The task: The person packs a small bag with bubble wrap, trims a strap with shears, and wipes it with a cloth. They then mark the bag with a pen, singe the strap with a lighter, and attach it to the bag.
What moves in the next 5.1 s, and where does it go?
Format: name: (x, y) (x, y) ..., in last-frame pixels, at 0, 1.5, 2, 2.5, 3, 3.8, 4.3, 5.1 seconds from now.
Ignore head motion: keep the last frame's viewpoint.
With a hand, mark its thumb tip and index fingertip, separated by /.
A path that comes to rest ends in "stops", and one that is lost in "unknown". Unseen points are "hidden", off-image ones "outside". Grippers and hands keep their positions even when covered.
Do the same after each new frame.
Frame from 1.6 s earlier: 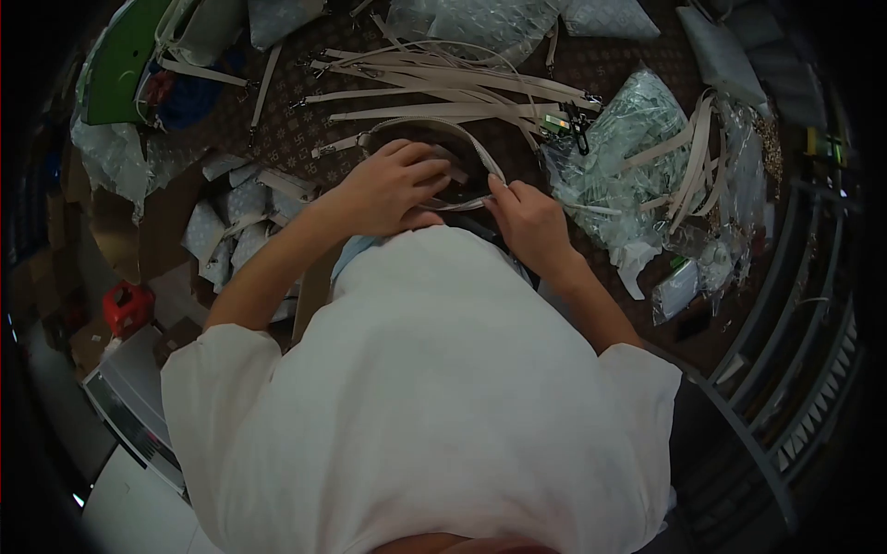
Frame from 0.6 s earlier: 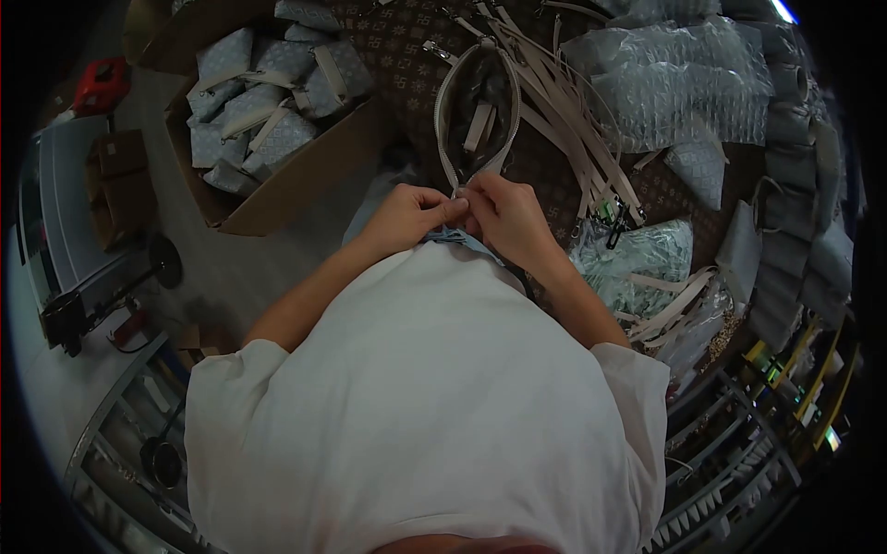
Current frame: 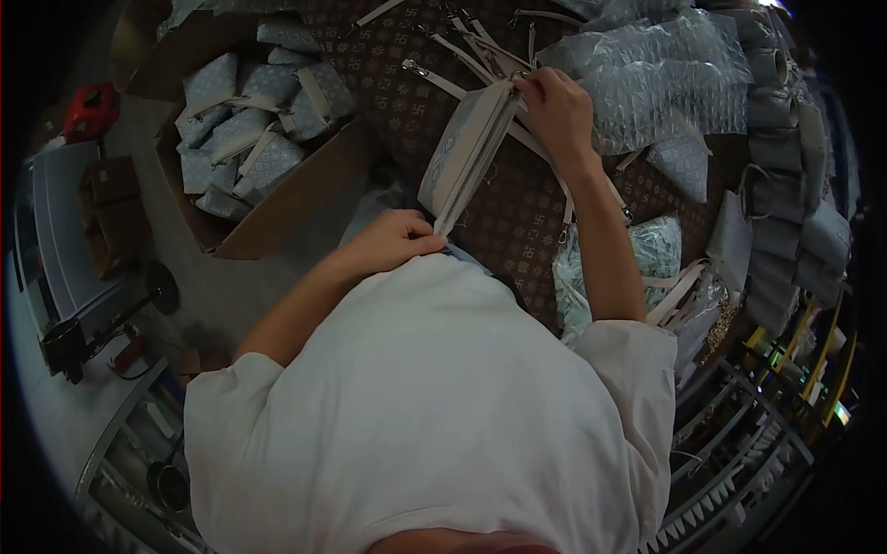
small pale blue zip bag: (468, 152) (257, 84) hidden hidden hidden (311, 83) stops
small pale blue bag with beige trim: hidden outside (478, 151) (499, 186) (503, 194) (506, 202) (490, 195) (490, 195)
bubble wrap piece: hidden hidden hidden hidden hidden hidden (650, 106) (596, 112)
long bubble wrap sheet: (658, 83) (658, 83) (658, 83) (658, 83) (658, 83) (658, 83) (718, 68) (633, 118)
left hand: (436, 241)/(423, 248) (238, 101)/(244, 99) (456, 126)/(492, 128) (495, 193)/(554, 172) (523, 160)/(544, 158) (523, 162)/(537, 159) (574, 88)/(618, 39) (589, 31)/(593, 18)
right hand: (524, 79)/(532, 82) outside (505, 201)/(503, 187) (619, 272)/(622, 270) (623, 281)/(623, 285) (612, 168)/(623, 157) (649, 125)/(655, 124) (670, 179)/(658, 130)

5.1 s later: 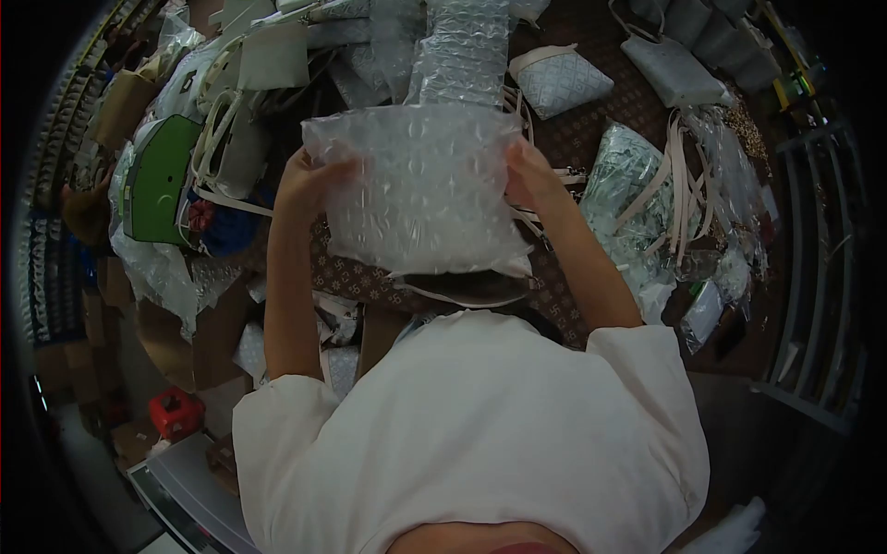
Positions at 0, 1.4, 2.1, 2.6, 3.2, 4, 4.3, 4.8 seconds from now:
small pale blue bag with beige trim: (468, 284) (466, 250) (467, 257) (467, 257) (471, 269) (467, 257) (464, 251) (461, 266)
bubble wrap piece: (420, 188) (464, 290) (471, 262) (476, 276) (482, 292) stops
long bubble wrap sheet: (462, 55) (462, 55) (462, 55) (462, 55) (460, 96) (501, 75) stops
left hand: (350, 163)/(348, 145) (414, 308)/(442, 284) (441, 276)/(449, 272) (460, 295)/(464, 289) (469, 308)/(463, 298) (474, 299)/(473, 291) (449, 297)/(459, 288) (455, 315)/(461, 308)
right hand: (508, 155)/(482, 121) (512, 307)/(485, 286) (501, 284)/(496, 281) (496, 285)/(493, 281) (477, 210)/(477, 190) (477, 161)/(474, 159) (477, 178)/(478, 178) (473, 205)/(476, 199)

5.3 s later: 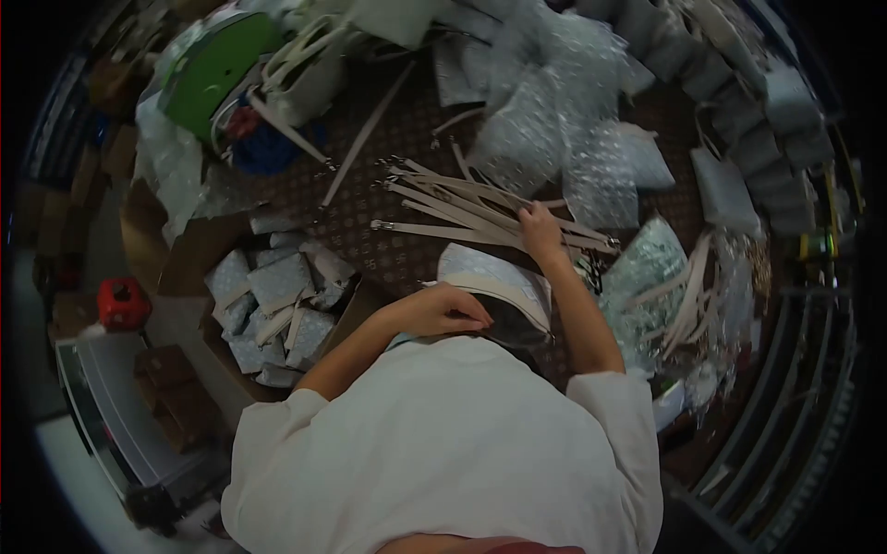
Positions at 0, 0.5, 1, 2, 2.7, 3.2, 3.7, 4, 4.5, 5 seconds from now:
beige strap with metal clasps: (485, 205) (485, 222) (484, 251) (486, 289) (521, 204) (521, 253) (494, 276) (501, 250) (503, 254) (534, 255)
black thread shears: (592, 274) (592, 274) (592, 274) (592, 274) (592, 274) (611, 261) (529, 290) (563, 272) (561, 295) (589, 277)
left hand: (480, 325)/(486, 322) (451, 214)/(457, 211) (445, 260)/(452, 251) (464, 294)/(476, 301) (456, 214)/(472, 226) (480, 279)/(501, 276) (459, 277)/(497, 254) (464, 269)/(480, 244) (503, 283)/(515, 275) (508, 271)/(528, 272)
right hand: (523, 221)/(525, 218) (526, 229)/(526, 226) (523, 247)/(527, 249) (509, 284)/(518, 278) (585, 263)/(595, 257) (602, 253)/(598, 260) (514, 288)/(510, 269) (520, 284)/(518, 283) (523, 293)/(522, 293) (577, 293)/(595, 252)

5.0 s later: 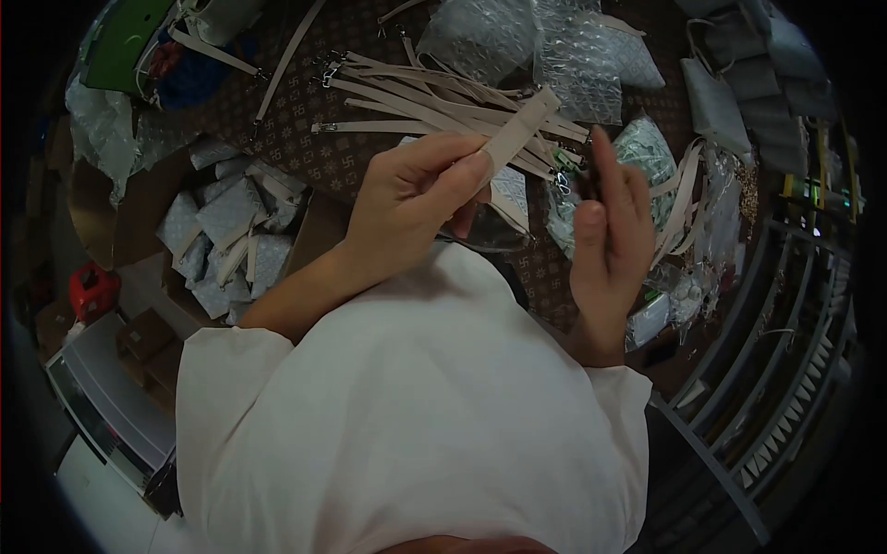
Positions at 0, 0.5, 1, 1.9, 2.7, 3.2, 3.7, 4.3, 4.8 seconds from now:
beige strap with metal clasps: (510, 138) (528, 155) (528, 150) (477, 118) (402, 149) (512, 205) (521, 233) (515, 233) (578, 160)
black thread shears: (589, 173) (525, 185) (522, 184) (582, 178) (586, 181) (591, 184) (591, 184) (591, 184) (599, 202)
left hand: (474, 162)/(502, 162) (497, 194)/(513, 187) (497, 191)/(510, 190) (467, 128)/(494, 126) (190, 98)/(200, 84) (450, 169)/(463, 125) (483, 223)/(502, 208) (482, 233)/(496, 219) (566, 164)/(535, 188)
right hand: (573, 193)/(597, 139) (533, 210)/(548, 171) (527, 212)/(543, 174) (554, 162)/(565, 143) (574, 210)/(547, 214) (572, 227)/(541, 216) (567, 248)/(531, 232) (556, 234)/(530, 235) (611, 214)/(622, 205)

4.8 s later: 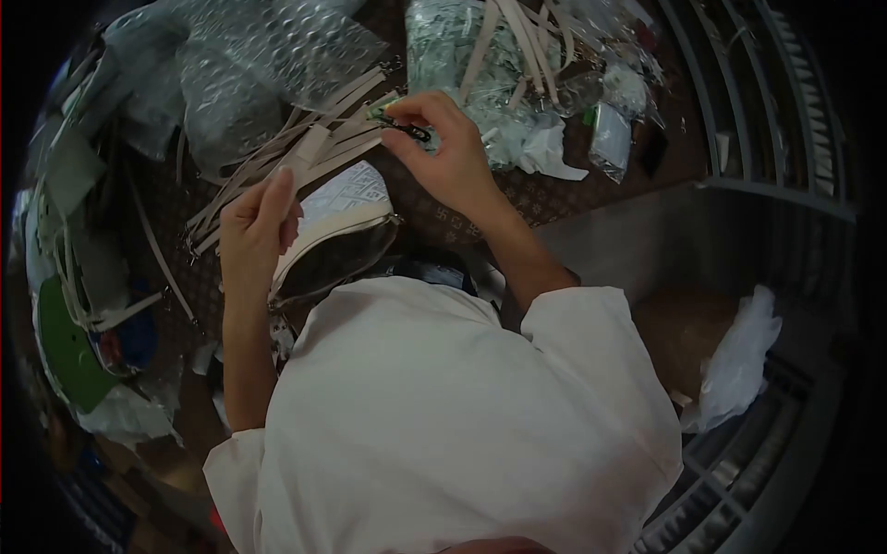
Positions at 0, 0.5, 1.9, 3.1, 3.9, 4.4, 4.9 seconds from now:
beige strap with metal clasps: (305, 155) (439, 135) (432, 134) (449, 138) (480, 197) (490, 195) (482, 196)
small clear plastic bottle: (579, 91) (579, 91) (572, 200) (592, 103) hidden hidden hidden
white cloth: (546, 150) (546, 150) (546, 150) (554, 144) (541, 172) (548, 169) (543, 177)
left hand: (296, 175)/(305, 213) (420, 147)/(432, 147) (422, 144)/(432, 137) (432, 137)/(441, 133) (474, 196)/(471, 199) stops
right hand: (394, 141)/(398, 120) (571, 117)/(592, 114) (555, 222)/(585, 213) (578, 171)/(580, 168) (491, 194)/(497, 189) (525, 203)/(531, 198) (487, 212)/(492, 190)

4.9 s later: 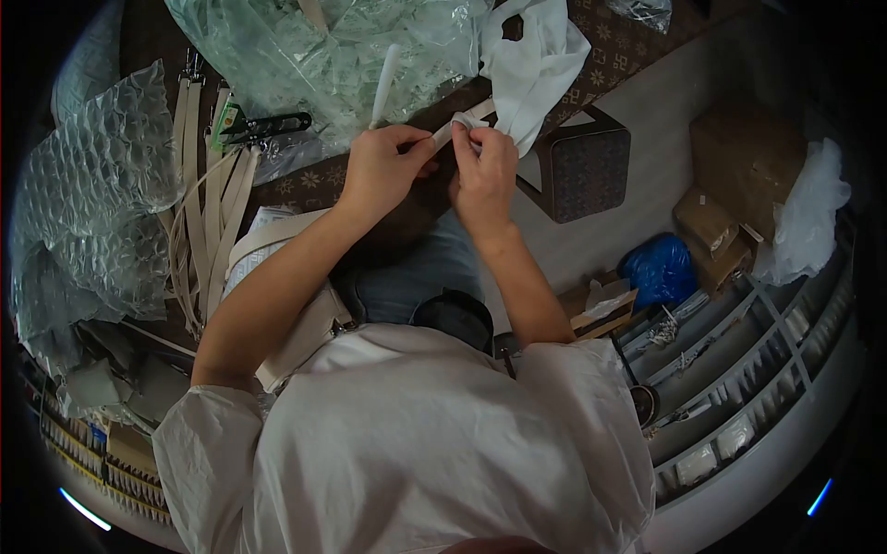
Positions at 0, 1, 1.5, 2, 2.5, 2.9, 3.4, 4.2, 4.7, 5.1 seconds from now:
beige strap with metal clasps: (443, 136) (436, 137) (427, 141) (426, 140) (431, 136) (424, 139) (445, 144) (289, 506) (306, 528) (292, 516)
white cloth: (534, 69) (523, 93) (527, 94) (520, 101) (526, 99) (527, 97) (544, 51) hidden hidden hidden
left hand: (428, 140)/(427, 140) (428, 139)/(428, 137) (410, 152)/(398, 176) (411, 150)/(397, 177) (413, 150)/(401, 176) (412, 150)/(399, 176) (408, 158)/(398, 182) (267, 498)/(264, 488) (287, 515)/(283, 505) (280, 495)/(264, 492)
right hand: (461, 157)/(452, 126) (459, 148)/(449, 133) (457, 161)/(438, 142) (449, 168)/(438, 153) (467, 145)/(455, 127) (465, 143)/(450, 124) (557, 88)/(535, 64) (323, 530)/(305, 514) outside/(320, 547) outside/(314, 547)

